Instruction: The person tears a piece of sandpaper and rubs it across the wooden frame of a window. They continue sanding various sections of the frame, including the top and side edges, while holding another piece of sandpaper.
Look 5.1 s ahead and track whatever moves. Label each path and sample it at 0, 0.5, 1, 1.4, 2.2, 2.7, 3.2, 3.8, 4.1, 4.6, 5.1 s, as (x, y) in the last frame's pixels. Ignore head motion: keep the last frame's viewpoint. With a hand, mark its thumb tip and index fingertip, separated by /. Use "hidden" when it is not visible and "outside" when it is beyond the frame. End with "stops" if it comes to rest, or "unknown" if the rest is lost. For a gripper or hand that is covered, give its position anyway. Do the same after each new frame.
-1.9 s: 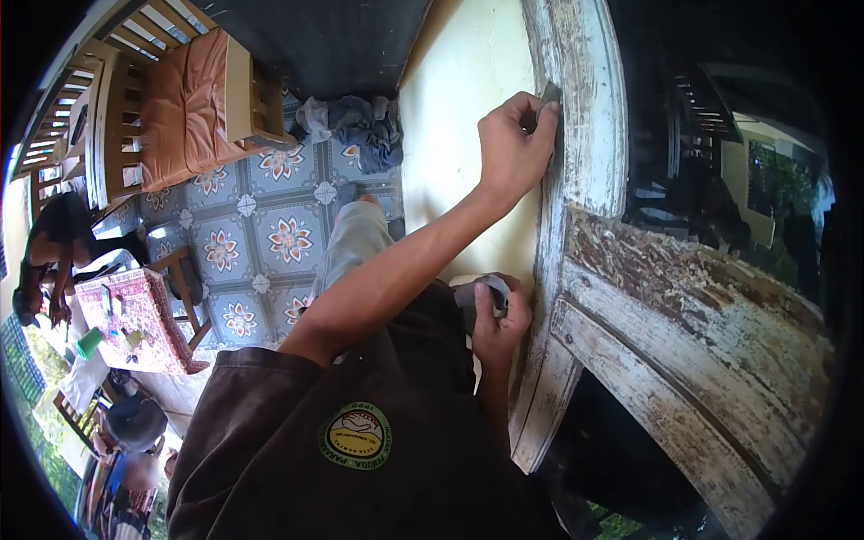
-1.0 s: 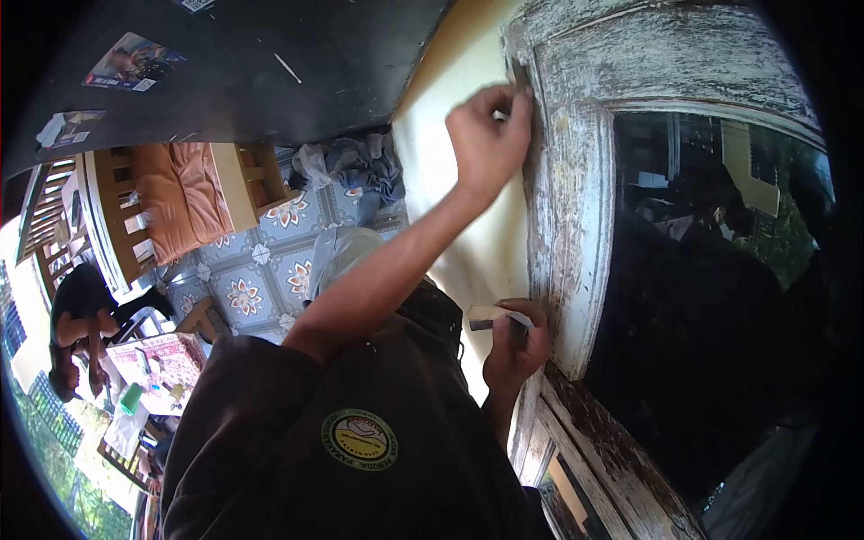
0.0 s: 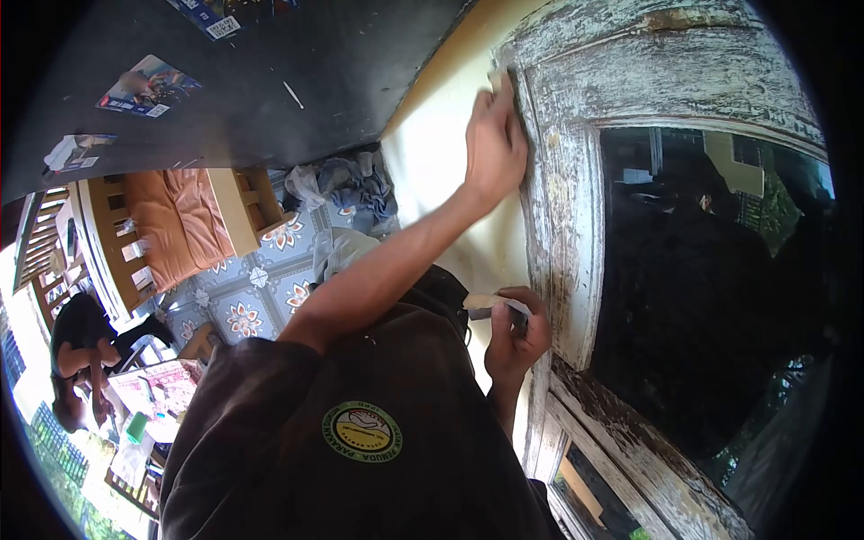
small folded sandpaper piece: (497, 78) (502, 47) (498, 74) (494, 90) (522, 187) (523, 265) (527, 267) (530, 301) (539, 340) (534, 349) (538, 333)
larger torn sandpaper sheet: (491, 306) (489, 303) (491, 301) (491, 306) (501, 359) (492, 400) (503, 429) (513, 438) stops
left hand: (508, 112)/(513, 77) (518, 84)/(521, 44) (499, 116)/(512, 80) (492, 118)/(503, 88) (536, 185)/(530, 188) (534, 260)/(532, 259) (541, 266)/(539, 258) (542, 299)/(541, 293) (537, 348)/(536, 343) (537, 360)/(537, 357) (542, 343)/(541, 341)
right hand: (502, 300)/(506, 292) (499, 297)/(501, 293) (490, 294)/(490, 288) (490, 298)/(492, 295) (509, 356)/(511, 353) (501, 395)/(502, 392) (507, 425)/(511, 424) (518, 439)/(522, 432) (525, 434)/(531, 427) stops

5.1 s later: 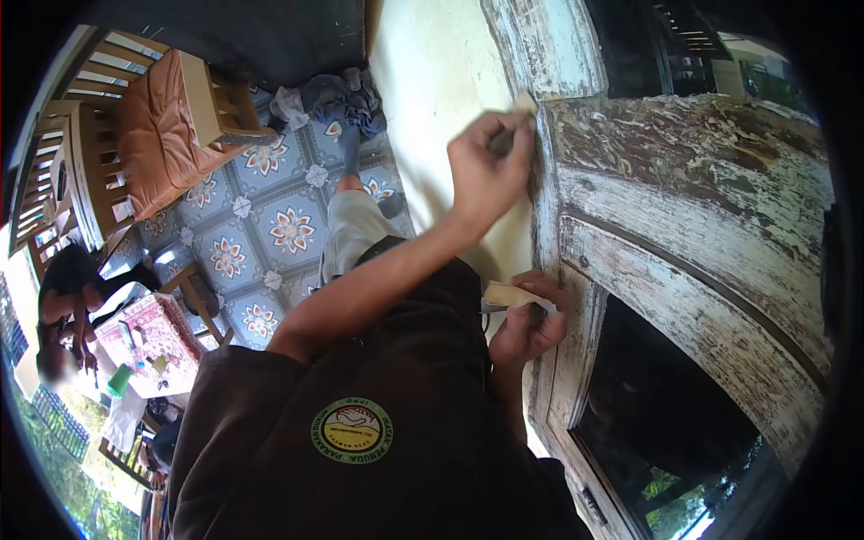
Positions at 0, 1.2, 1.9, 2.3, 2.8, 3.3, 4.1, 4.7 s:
small folded sandpaper piece: (521, 108) (501, 38) outside outside (516, 83) outside outside outside
larger torn sandpaper sheet: (513, 297) (511, 248) (467, 126) (470, 188) (493, 256) (502, 225) (439, 16) outside
left hand: (531, 124)/(530, 126) (514, 44)/(512, 43) outside outside (528, 98)/(529, 100) outside outside outside
right hand: (520, 298)/(532, 282) (519, 250)/(530, 235) (475, 125)/(482, 111) (481, 186)/(487, 172) (500, 252)/(506, 240) (512, 223)/(517, 214) (451, 13)/(462, 4) outside

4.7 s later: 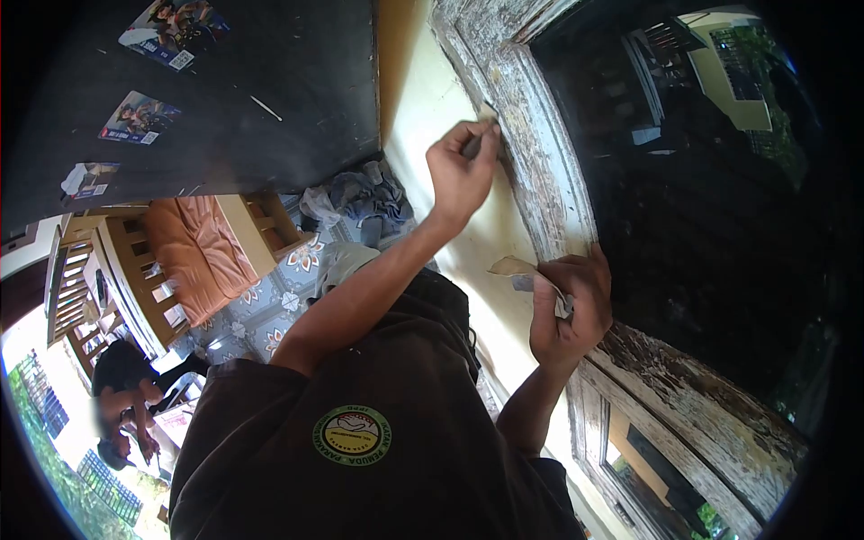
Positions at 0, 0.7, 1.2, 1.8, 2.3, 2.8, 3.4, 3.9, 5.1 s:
small folded sandpaper piece: (485, 117) (507, 176) (520, 217) (452, 73) (423, 14) (460, 62) (542, 264) (571, 304) hidden
larger torn sandpaper sheet: (527, 278) (519, 289) (526, 284) (531, 260) (528, 256) (533, 276) (529, 377) (513, 398) (476, 308)
left hand: (498, 127)/(499, 134) (550, 296)/(549, 284) (534, 212)/(531, 214) (467, 66)/(470, 73) (434, 15)/(435, 23) (472, 66)/(472, 70) (545, 281)/(549, 275) (567, 329)/(566, 301) (428, 21)/(428, 15)
right hand: (539, 275)/(548, 268) (530, 284)/(537, 273) (542, 279)/(546, 273) (547, 262)/(553, 255) (543, 259)/(547, 251) (546, 275)/(554, 269) (540, 377)/(549, 365) (521, 396)/(527, 385) (480, 306)/(486, 291)

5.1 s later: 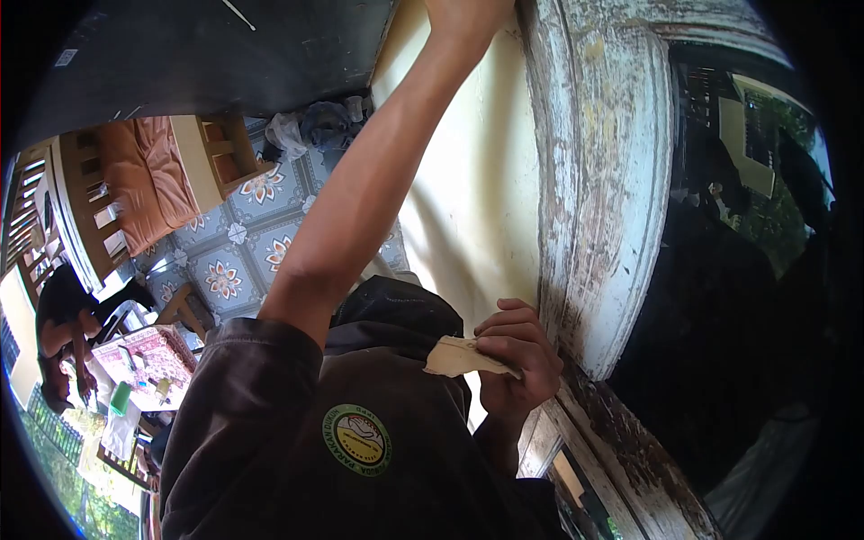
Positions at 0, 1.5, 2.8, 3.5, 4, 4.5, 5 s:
small folded sandpaper piece: hidden (540, 321) hidden (562, 164) (542, 353) (551, 277) (555, 104)
larger torn sandpaper sheet: (466, 358) (458, 458) (448, 364) (430, 446) (431, 461) (449, 456) (443, 430)
left hand: outside (544, 334)/(540, 329) outside (570, 201)/(567, 193) (540, 368)/(539, 367) (553, 300)/(555, 291) (566, 134)/(563, 126)
right hand: (473, 358)/(483, 336) (468, 460)/(470, 445) (462, 354)/(467, 342) (445, 442)/(446, 433) (444, 457)/(446, 452) (460, 451)/(465, 449) (456, 421)/(461, 421)

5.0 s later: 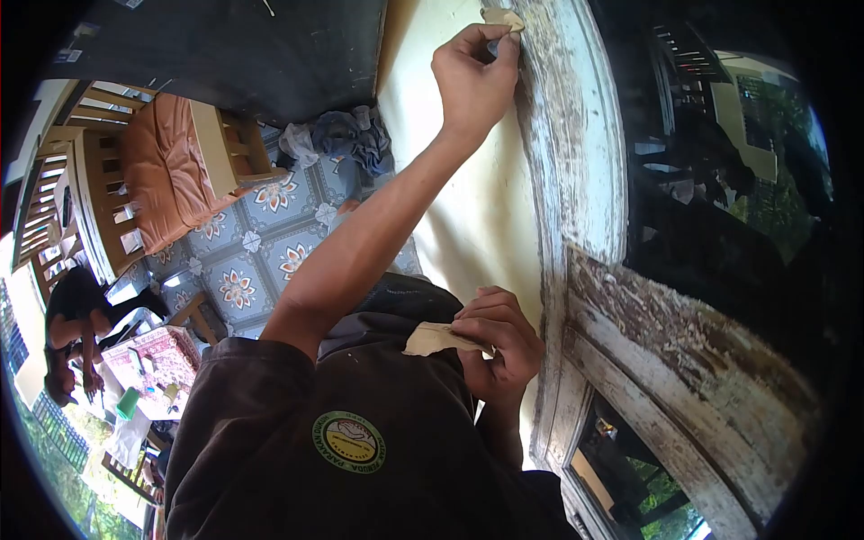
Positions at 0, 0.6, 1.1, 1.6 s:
small folded sandpaper piece: (502, 19) outside outside (544, 206)
larger torn sandpaper sheet: (440, 340) (418, 209) (414, 306) (433, 394)
left hand: (517, 38)/(516, 37) outside outside (554, 238)/(551, 238)
right hand: (457, 334)/(460, 321) (425, 204)/(438, 186) (426, 297)/(434, 285) (449, 389)/(450, 377)

